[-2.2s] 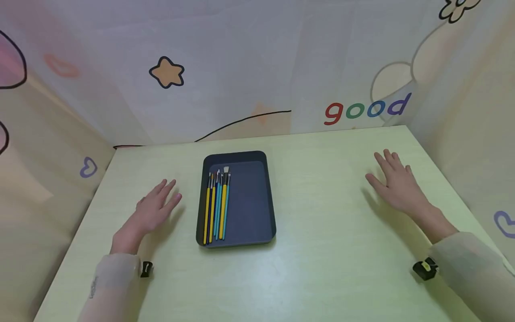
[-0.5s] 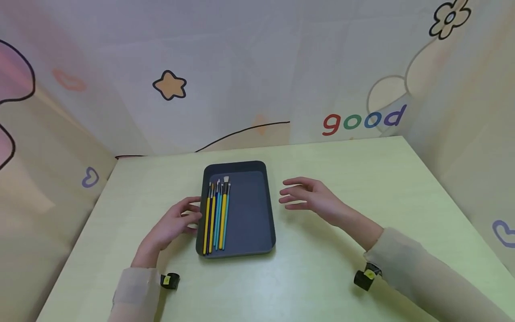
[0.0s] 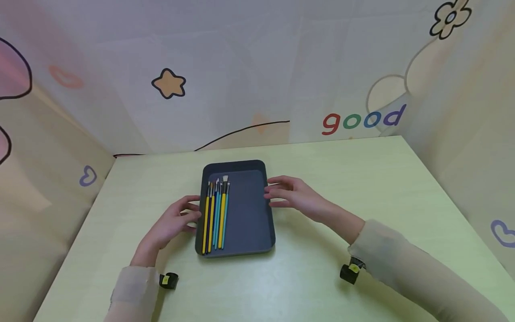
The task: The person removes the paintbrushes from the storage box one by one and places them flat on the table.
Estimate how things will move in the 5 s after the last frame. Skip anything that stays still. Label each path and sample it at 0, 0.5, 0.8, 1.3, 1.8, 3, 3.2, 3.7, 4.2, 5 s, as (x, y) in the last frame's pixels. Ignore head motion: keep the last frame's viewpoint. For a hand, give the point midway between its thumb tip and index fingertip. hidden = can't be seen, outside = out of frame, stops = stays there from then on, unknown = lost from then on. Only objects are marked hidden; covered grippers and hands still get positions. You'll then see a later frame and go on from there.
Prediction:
right hand: (270, 185) (259, 192) (256, 194) (243, 198) (235, 199) (223, 206) (220, 208) (219, 208) (220, 209) (234, 198)

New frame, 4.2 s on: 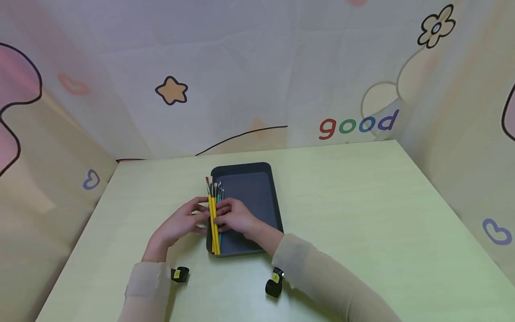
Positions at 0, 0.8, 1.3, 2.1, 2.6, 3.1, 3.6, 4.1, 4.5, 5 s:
wide yellow paintbrush with white bristles: (215, 215) (231, 207) (240, 205) (263, 202) (279, 199) (292, 197) (292, 199) (288, 201) (284, 202) (282, 202)
right hand: (220, 211) (234, 200) (243, 196) (264, 193) (279, 190) (291, 190) (291, 194) (289, 196) (284, 195) (283, 193)

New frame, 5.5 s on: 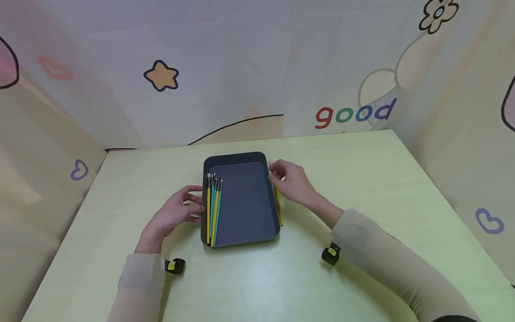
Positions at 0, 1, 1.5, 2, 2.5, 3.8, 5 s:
thin yellow paintbrush with brown bristles: (216, 211) (216, 211) (216, 211) (216, 211) (209, 208) (213, 208) (239, 204)
right hand: (271, 173) (233, 196) (225, 195) (219, 196) (216, 197) (217, 197) (240, 191)

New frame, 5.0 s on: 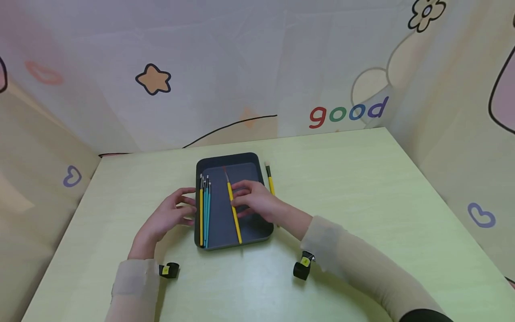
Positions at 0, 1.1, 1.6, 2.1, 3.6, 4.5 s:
thin yellow paintbrush with brown bristles: (233, 206) (269, 194) (283, 193) stops
right hand: (235, 192) (269, 183) (283, 183) (286, 183) (285, 182) (249, 184)

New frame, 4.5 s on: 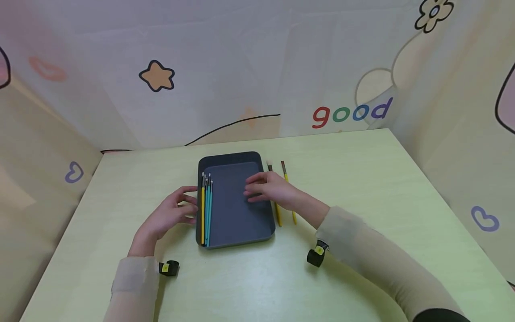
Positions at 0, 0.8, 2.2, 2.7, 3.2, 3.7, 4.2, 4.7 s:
teal paintbrush: (207, 208) (207, 208) (208, 206) (206, 206) (206, 204) (210, 203) (215, 198) (222, 193)
right hand: (251, 183) (227, 195) (213, 199) (211, 203) (211, 201) (214, 200) (219, 195) (225, 189)

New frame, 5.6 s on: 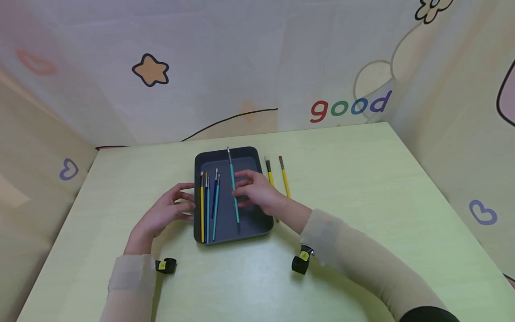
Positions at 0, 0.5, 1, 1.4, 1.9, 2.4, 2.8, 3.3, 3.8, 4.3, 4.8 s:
teal paintbrush: (233, 185) (243, 185) (258, 186) (275, 185) (296, 185) (300, 185) stops
right hand: (238, 182) (246, 182) (261, 183) (276, 183) (295, 182) (299, 182) (299, 184) (299, 185) (298, 182) (296, 176) (273, 175)

